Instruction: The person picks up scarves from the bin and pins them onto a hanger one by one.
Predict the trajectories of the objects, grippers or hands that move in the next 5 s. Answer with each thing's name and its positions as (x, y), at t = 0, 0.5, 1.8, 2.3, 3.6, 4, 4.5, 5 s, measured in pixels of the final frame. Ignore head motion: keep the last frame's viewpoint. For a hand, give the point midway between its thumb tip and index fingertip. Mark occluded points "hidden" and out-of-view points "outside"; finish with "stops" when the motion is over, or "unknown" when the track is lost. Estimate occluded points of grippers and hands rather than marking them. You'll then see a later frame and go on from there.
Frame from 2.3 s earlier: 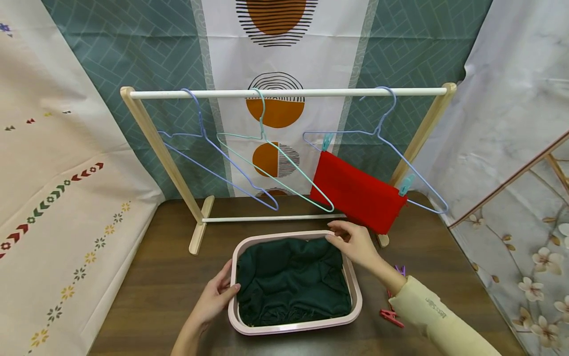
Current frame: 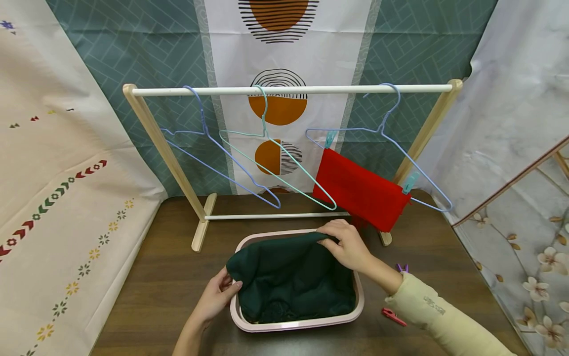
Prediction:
dark green scarf: (294, 277) (296, 275) (335, 257) (339, 251) stops
blue wire hanger: (216, 155) (216, 155) (216, 155) (216, 155) (215, 156) (208, 162) (204, 162) (213, 189)
left hand: (239, 274) (237, 272) (236, 272) (230, 256) (211, 135) (209, 138) (206, 136) (213, 175)
right hand: (314, 238) (317, 235) (352, 207) (359, 200) (357, 198) (356, 198) (356, 198) (352, 197)

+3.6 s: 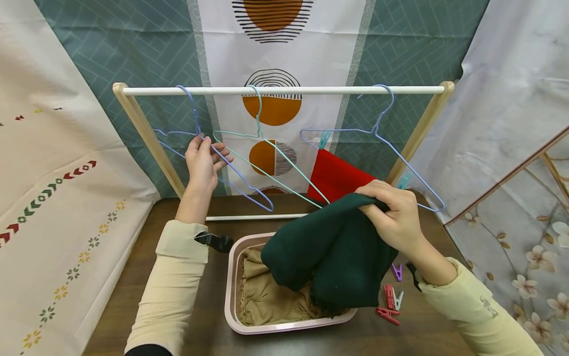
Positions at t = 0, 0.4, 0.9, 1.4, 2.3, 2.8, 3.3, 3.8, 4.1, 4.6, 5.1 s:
dark green scarf: (336, 251) (336, 249) (335, 249) (336, 251) (312, 259) (293, 258) (276, 261) (276, 265) (275, 269) stops
blue wire hanger: (209, 156) (201, 162) (197, 163) (206, 191) (200, 226) (231, 235) (241, 241) (212, 239) (199, 237) (191, 219) (176, 209)
left hand: (204, 135) (203, 139) (199, 137) (207, 176) (201, 217) (228, 227) (241, 238) (208, 226) (190, 225) (189, 217) (151, 226)
right hand: (352, 199) (351, 199) (351, 199) (346, 198) (319, 206) (292, 204) (261, 210) (265, 215) (268, 220) (275, 221) (281, 225)

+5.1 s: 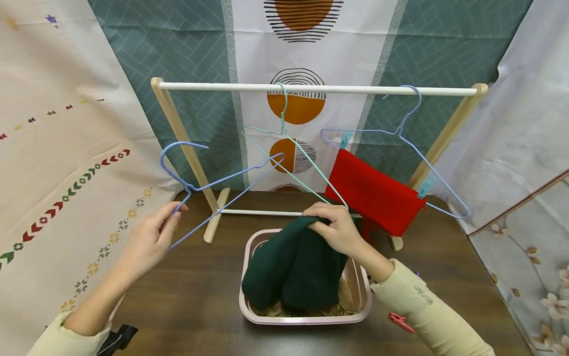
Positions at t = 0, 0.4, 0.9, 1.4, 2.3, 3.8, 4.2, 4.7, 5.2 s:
dark green scarf: (296, 265) (296, 265) (294, 267) (295, 267) (288, 238) (314, 266) (313, 261) (305, 245) (300, 225)
blue wire hanger: (206, 196) (204, 196) (230, 192) (246, 186) (299, 195) (299, 212) (294, 201) (288, 196) (292, 195)
left hand: (180, 212) (167, 209) (195, 201) (211, 191) (270, 213) (258, 227) (254, 215) (249, 213) (258, 220)
right hand: (300, 220) (302, 219) (297, 220) (295, 220) (285, 166) (288, 217) (293, 217) (303, 218) (308, 198)

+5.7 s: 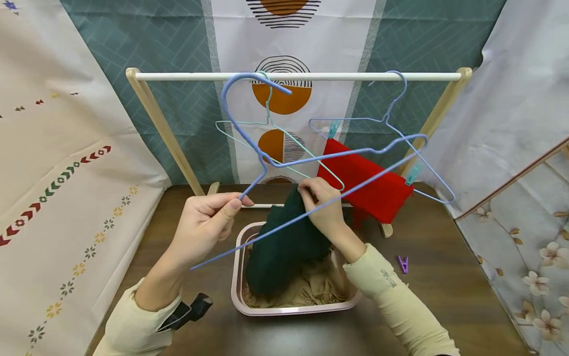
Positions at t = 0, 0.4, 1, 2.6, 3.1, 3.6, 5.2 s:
dark green scarf: (286, 242) (287, 263) (284, 263) (293, 241) (293, 219) hidden (300, 215)
blue wire hanger: (283, 183) (262, 181) (265, 185) (281, 195) (286, 199) (279, 194) (294, 186)
left hand: (240, 208) (230, 206) (233, 210) (244, 219) (249, 232) (233, 212) (217, 222)
right hand: (299, 187) (299, 218) (283, 264) (312, 198) (318, 159) unknown

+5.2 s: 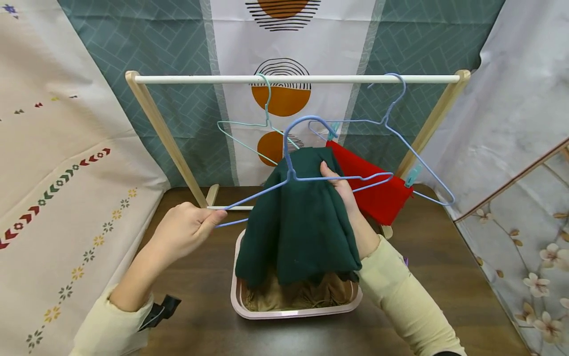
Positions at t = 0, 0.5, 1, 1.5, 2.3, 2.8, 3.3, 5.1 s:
dark green scarf: (300, 218) (298, 213) (297, 210) (294, 235) (298, 222) (307, 220) (333, 208) (302, 239)
blue wire hanger: (293, 188) (301, 199) (289, 188) (289, 189) (294, 181) (291, 177) (286, 169) (295, 183)
left hand: (216, 225) (225, 233) (213, 228) (211, 228) (214, 228) (217, 228) (216, 225) (220, 234)

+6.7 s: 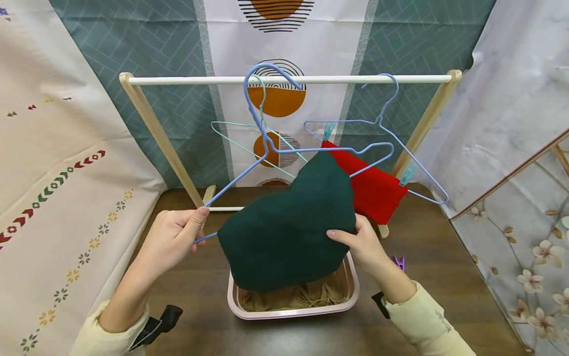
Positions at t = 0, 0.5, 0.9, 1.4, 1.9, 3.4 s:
dark green scarf: (293, 227) (297, 242) (307, 235) (286, 219) (285, 220) (284, 204)
blue wire hanger: (276, 169) (287, 183) (302, 179) (275, 168) (274, 150) (280, 145)
left hand: (201, 226) (209, 231) (220, 233) (200, 227) (192, 207) (204, 200)
right hand: (322, 224) (322, 222) (322, 187) (330, 179) (347, 171) (305, 156)

